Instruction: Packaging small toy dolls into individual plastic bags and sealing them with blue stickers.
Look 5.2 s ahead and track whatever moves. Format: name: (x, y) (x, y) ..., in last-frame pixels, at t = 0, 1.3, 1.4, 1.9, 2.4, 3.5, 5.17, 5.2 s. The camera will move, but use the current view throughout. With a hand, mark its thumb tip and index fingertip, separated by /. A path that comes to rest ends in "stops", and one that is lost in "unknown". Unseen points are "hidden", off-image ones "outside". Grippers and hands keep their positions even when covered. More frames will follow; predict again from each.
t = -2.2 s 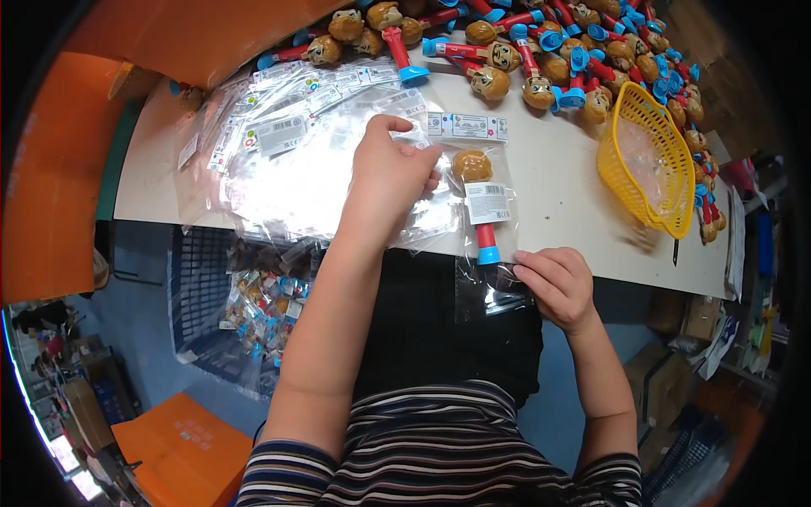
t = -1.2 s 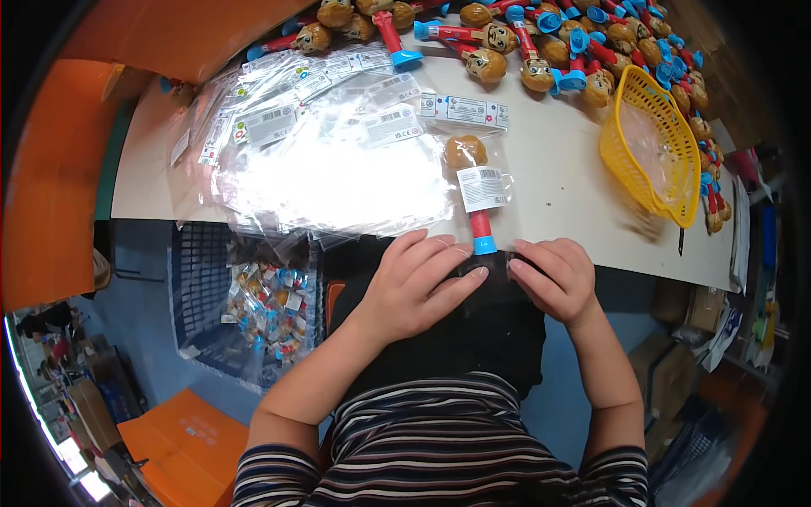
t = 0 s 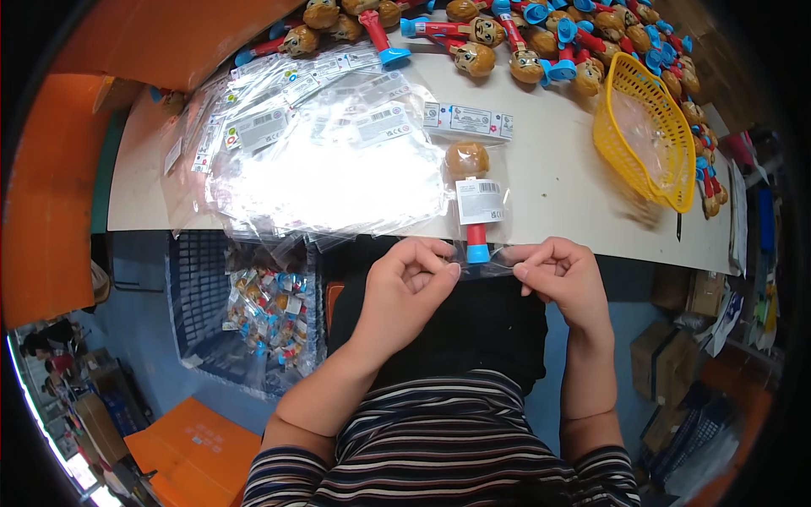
toy doll in clear labelled bag: (475, 194) (475, 191) (469, 183) (470, 184) (469, 181) (209, 305) hidden hidden
left hand: (452, 266)/(447, 272) (455, 255)/(455, 255) (447, 252)/(446, 251) (451, 274)/(449, 259) (454, 252)/(445, 248) (227, 323)/(197, 317) (418, 205)/(419, 185) (421, 206)/(424, 188)
right hand: (519, 266)/(518, 268) (525, 248)/(518, 254) (526, 248)/(517, 253) (520, 248)/(511, 250) (515, 245)/(509, 250) outside (532, 62)/(524, 49) (534, 55)/(523, 39)

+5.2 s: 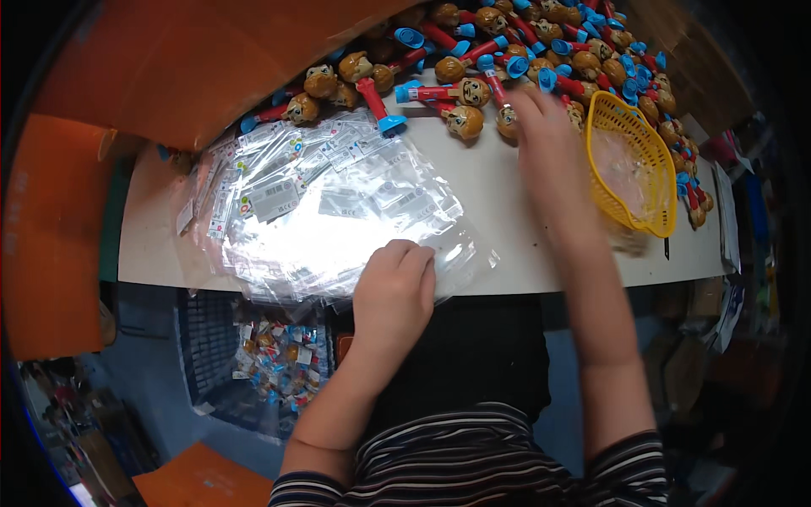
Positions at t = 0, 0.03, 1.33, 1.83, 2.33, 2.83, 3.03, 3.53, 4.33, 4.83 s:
red toy doll with brown head and blue base: (502, 101) (502, 101) (497, 283) (488, 272) (486, 268) (457, 272) (454, 273) (442, 252) (444, 254) (462, 246)
clear plastic bag with printed header: (412, 215) (412, 215) (421, 210) (418, 214) (419, 220) (410, 240) (406, 241) (417, 243) (434, 250) (453, 238)
left hand: (421, 266)/(422, 248) (425, 266)/(426, 250) (464, 252)/(464, 244) (470, 266)/(465, 232) (456, 267)/(461, 254) (459, 294)/(464, 286) (448, 304)/(453, 295) (472, 314)/(479, 299) (399, 189)/(386, 175) (467, 225)/(457, 175)
right hand: (515, 120)/(508, 107) (517, 111)/(506, 96) (502, 297)/(502, 286) (502, 284)/(490, 283) (495, 311)/(490, 278) (487, 306)/(497, 271) (490, 314)/(497, 281) (482, 295)/(496, 281) (492, 281)/(501, 250) (486, 280)/(503, 247)

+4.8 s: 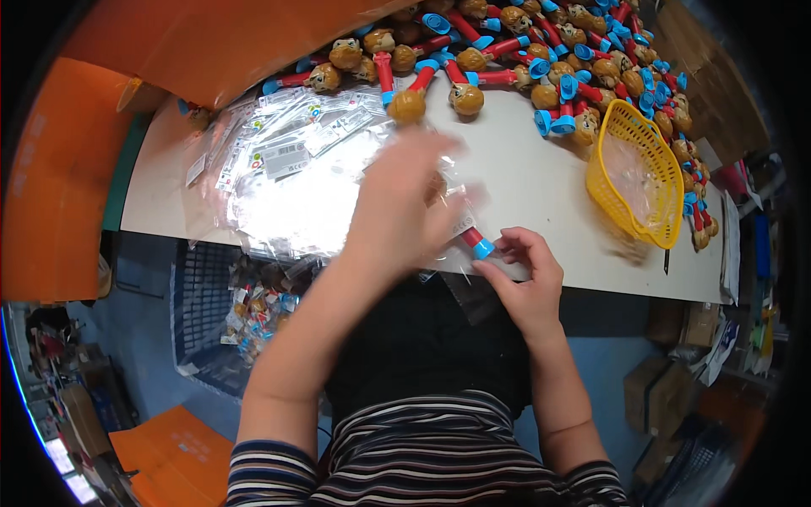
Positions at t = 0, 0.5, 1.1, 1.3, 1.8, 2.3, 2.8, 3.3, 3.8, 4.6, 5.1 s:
red toy doll with brown head and blue base: (461, 222) (444, 210) (443, 210) (442, 212) (439, 211) (452, 208) (454, 192) (475, 204) (459, 215) (454, 224) (455, 228)
clear plastic bag with printed header: (454, 213) (440, 210) (441, 208) (440, 209) (437, 209) (449, 204) (453, 189) (476, 200) (456, 211) (450, 219) (452, 223)
left hand: (469, 203)/(464, 151) (480, 304)/(496, 284) (488, 306)/(489, 293) (484, 306)/(485, 294) (482, 305)/(485, 294) (424, 318)/(413, 322) (658, 175)/(648, 169) (453, 241)/(492, 211) (416, 287)/(422, 280) (428, 293)/(424, 295) (423, 295)/(417, 288)
right hand: (483, 264)/(503, 233) (481, 266)/(495, 228) (500, 283)/(501, 260) (495, 283)/(497, 263) (494, 283)/(497, 265) (496, 274)/(499, 265) (484, 280)/(486, 271) (515, 285)/(522, 265) (492, 290)/(489, 279) (496, 284)/(508, 289) (493, 280)/(506, 279)

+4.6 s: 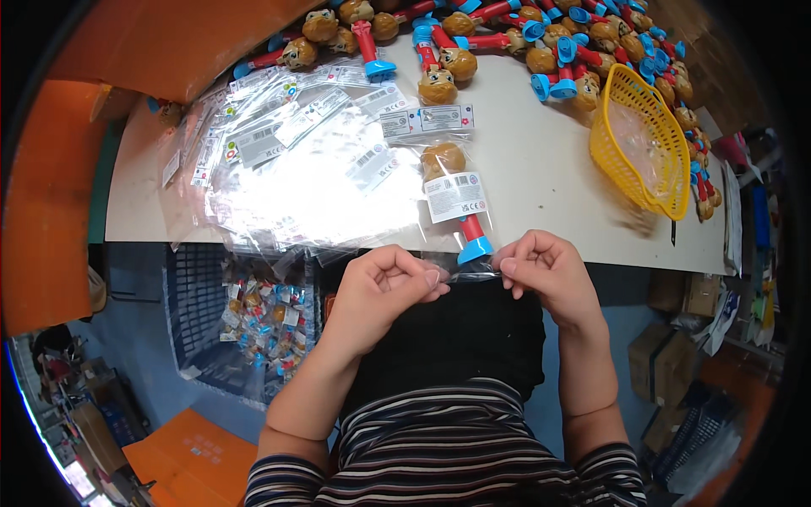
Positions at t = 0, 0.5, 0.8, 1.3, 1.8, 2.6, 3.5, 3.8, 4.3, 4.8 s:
red toy doll with brown head and blue base: (456, 199) (458, 203) (463, 203) (475, 262) (487, 239) (475, 243) (449, 236) (441, 228) (447, 244) (467, 242)
clear plastic bag with printed header: (452, 194) (454, 198) (459, 198) (473, 256) (479, 231) (465, 232) (440, 226) (434, 222) (439, 236) (463, 230)
left hand: (432, 276)/(428, 278) (426, 278)/(419, 271) (445, 261)/(421, 226) (448, 236)/(404, 208) (451, 201)/(441, 179) (384, 175)/(443, 158) (456, 205)/(432, 181) (420, 189)/(433, 174) (401, 198)/(438, 184) (395, 195)/(432, 156)
right hand: (504, 263)/(517, 267) (501, 258)/(514, 257) (503, 254)/(495, 242) (511, 302)/(508, 305) (519, 289)/(505, 258) (509, 288)/(493, 256) (490, 301)/(501, 249) (548, 290)/(501, 247) (473, 311)/(457, 280) (498, 310)/(459, 287)

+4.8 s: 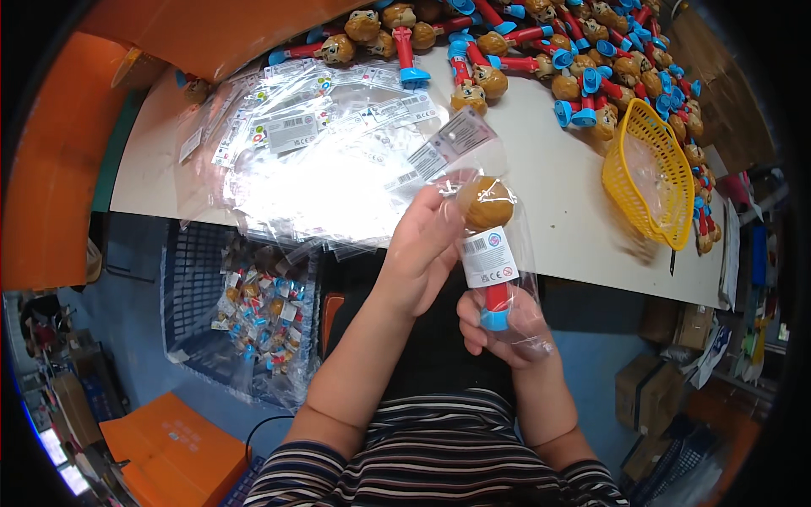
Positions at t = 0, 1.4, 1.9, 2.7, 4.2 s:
red toy doll with brown head and blue base: (490, 250) (478, 255) (473, 248) (486, 245) (511, 223)
clear plastic bag with printed header: (488, 238) (475, 229) (467, 225) (481, 225) (506, 200)
left hand: (428, 198)/(459, 167) (435, 202)/(455, 187) (420, 203)/(450, 185) (452, 200)/(484, 176) (542, 207)/(473, 154)
right hand: (508, 319)/(471, 295) (515, 286)/(507, 259) (521, 302)/(509, 277) (522, 302)/(507, 269) (510, 288)/(522, 255)

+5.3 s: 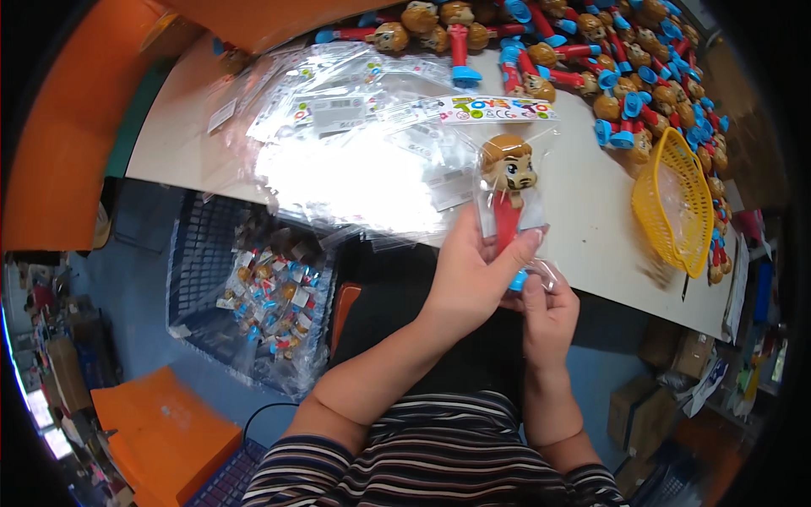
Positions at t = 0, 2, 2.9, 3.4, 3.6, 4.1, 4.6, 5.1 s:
red toy doll with brown head and blue base: (513, 84) (513, 84) (514, 97) (514, 118) stops
clear plastic bag with printed header: hidden (467, 202) (460, 189) (456, 183) (463, 181) stops
left hand: (525, 230)/(510, 202) (485, 267)/(491, 235) (477, 251)/(480, 246) stops
right hand: (523, 278)/(515, 252) (511, 253)/(499, 253) (538, 91)/(505, 73) outside outside (691, 498)/outside (719, 437)/(613, 475) (624, 183)/(622, 179)

